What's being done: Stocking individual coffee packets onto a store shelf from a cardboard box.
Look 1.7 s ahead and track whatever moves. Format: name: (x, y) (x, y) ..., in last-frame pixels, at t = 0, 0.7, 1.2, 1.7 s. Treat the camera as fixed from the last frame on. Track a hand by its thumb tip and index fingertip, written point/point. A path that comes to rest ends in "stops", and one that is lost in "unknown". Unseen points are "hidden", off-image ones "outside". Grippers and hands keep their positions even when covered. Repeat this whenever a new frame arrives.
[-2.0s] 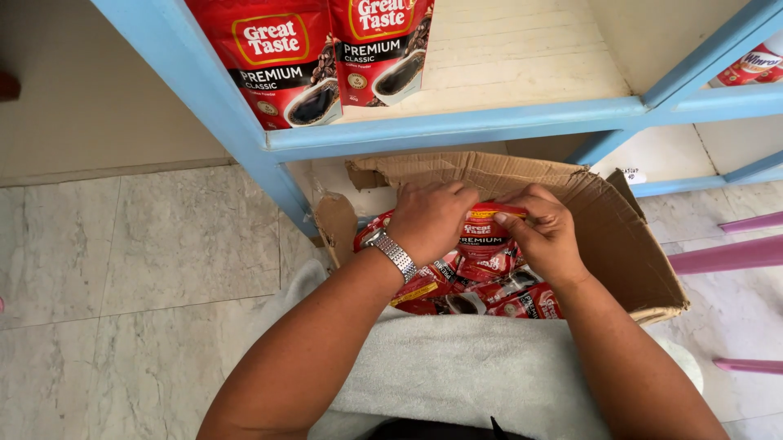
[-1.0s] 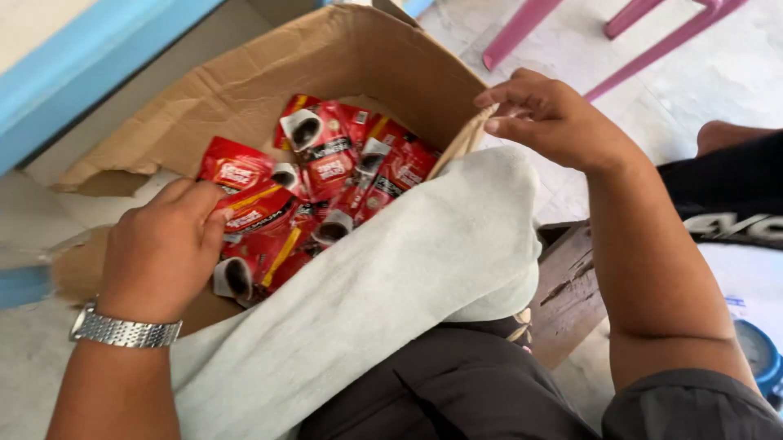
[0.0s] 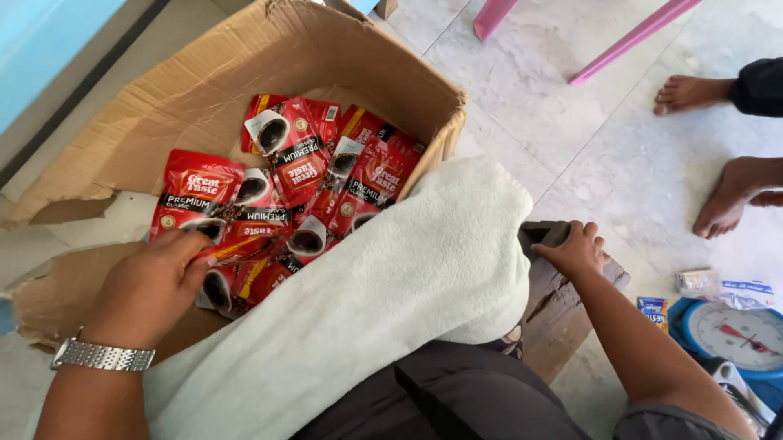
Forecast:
red coffee pouch with yellow stripe: (239, 251) (253, 241) (270, 198) (256, 224)
low wooden stool: (565, 293) (599, 323) (579, 310) (561, 298)
left hand: (206, 265)/(202, 252) (233, 252)/(232, 242) (240, 201)/(235, 194) (241, 225)/(241, 218)
right hand: (532, 251)/(571, 228) (564, 254)/(573, 248) unknown

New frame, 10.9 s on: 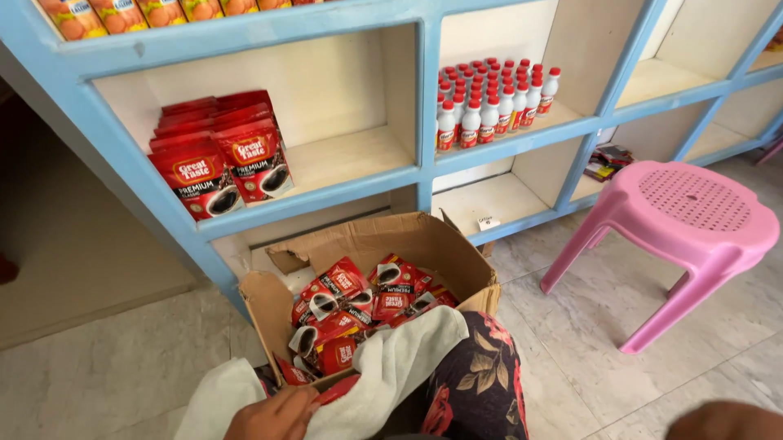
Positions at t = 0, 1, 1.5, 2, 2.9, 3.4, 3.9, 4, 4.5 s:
red coffee pouch with yellow stripe: (335, 391) (292, 360) (312, 351) (323, 330) (340, 230) (334, 240) (318, 224) (315, 223) (292, 170)
pale green towel: (373, 373) (353, 376) (342, 305) stops
left hand: (316, 409)/(310, 397) (265, 379)/(263, 370) (270, 356)/(273, 350) (283, 331)/(276, 329) (319, 234)/(317, 227) (319, 246)/(316, 241) (305, 243)/(300, 242) (301, 240)/(296, 240) (284, 214)/(263, 188)

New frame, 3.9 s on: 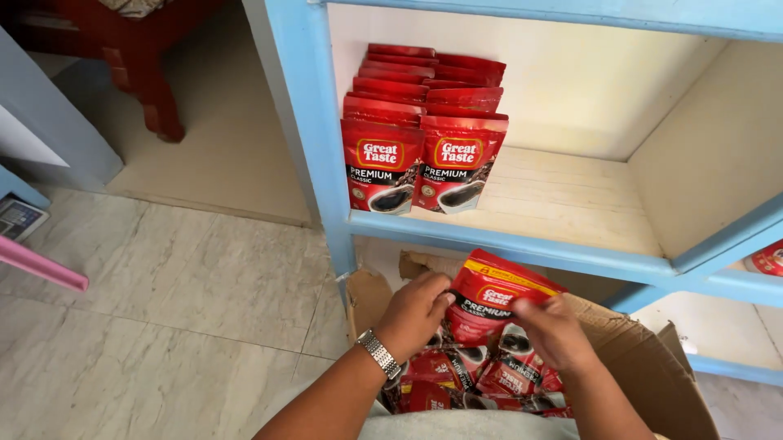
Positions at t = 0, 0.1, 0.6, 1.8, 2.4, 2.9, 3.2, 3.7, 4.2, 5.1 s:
red coffee pouch with yellow stripe: (492, 303) (486, 296) (484, 200) (457, 167) (451, 178) (443, 180) stops
red Great Taste coffee pouch: (449, 330) (449, 330) (449, 330) (449, 330) (449, 330) (476, 325) (471, 322) (461, 334) (466, 343) (494, 355)
left hand: (452, 298)/(446, 293) (448, 292)/(441, 288) (440, 245)/(429, 202) (441, 269)/(444, 219) (438, 262)/(445, 221) (472, 312)/(485, 298) (467, 331)/(471, 327) (450, 322)/(460, 313) (461, 334)/(473, 318) (490, 339)/(488, 331)
right hand: (517, 299)/(508, 286) (500, 312)/(493, 299) (496, 223)/(491, 219) (472, 200)/(478, 195) (451, 216)/(481, 194) (484, 348)/(483, 337) (501, 329)/(497, 327) (481, 335)/(478, 329) (480, 329)/(480, 325) (517, 346)/(518, 315)

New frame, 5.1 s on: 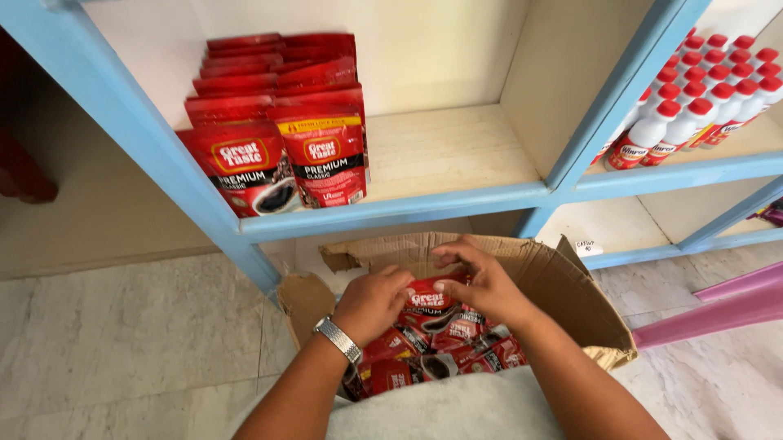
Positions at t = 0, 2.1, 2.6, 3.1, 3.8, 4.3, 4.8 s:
red Great Taste coffee pouch: (428, 306) (448, 358) (441, 354) (442, 322) (428, 310) (438, 301) (465, 188)
left hand: (411, 290)/(409, 284) (434, 328)/(439, 325) (428, 330)/(431, 326) (417, 305)/(419, 307) (411, 285)/(407, 275) (413, 279)/(410, 273) (392, 203)/(391, 169)

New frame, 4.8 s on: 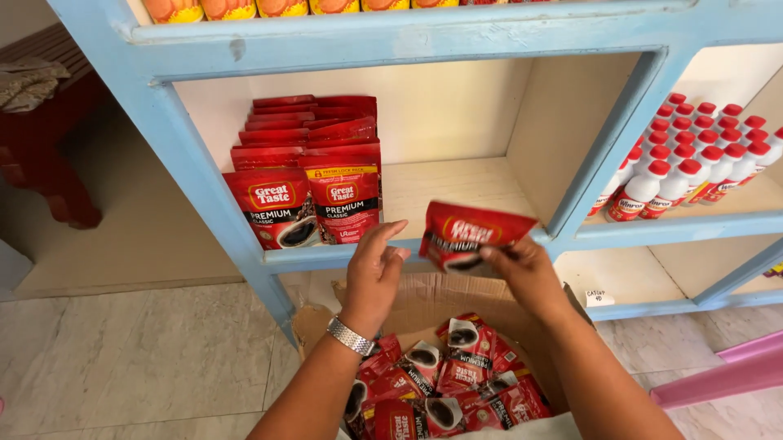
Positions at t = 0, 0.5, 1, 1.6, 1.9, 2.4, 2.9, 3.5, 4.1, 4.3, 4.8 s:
red Great Taste coffee pouch: (471, 242) (433, 196) (423, 195) (412, 193) stops
red Great Taste coffee pouch: (465, 356) (465, 356) (465, 356) (465, 356) (465, 356) (460, 343) (457, 304) (433, 290) (446, 294) (446, 318) (466, 388)
pale green towel: (520, 431) (520, 431) (520, 431) (520, 431) (520, 431) (520, 431) (520, 431) (520, 431) outside outside outside
left hand: (403, 254)/(403, 223) (427, 264)/(434, 230) (422, 267)/(427, 238) (414, 277)/(424, 253) (423, 293)/(437, 275) (420, 306)/(432, 295) (409, 309)/(419, 295) (424, 305)/(425, 281) (428, 297)/(428, 278) (434, 307)/(432, 287) (397, 348)/(395, 328)
right hand: (484, 255)/(479, 247) (451, 203)/(453, 201) (442, 204)/(439, 197) (464, 273)/(462, 271) (464, 353)/(449, 342) (455, 358)/(448, 349) (497, 305)/(493, 296) (495, 316)/(489, 293) outside/(646, 433) outside/(607, 424) outside

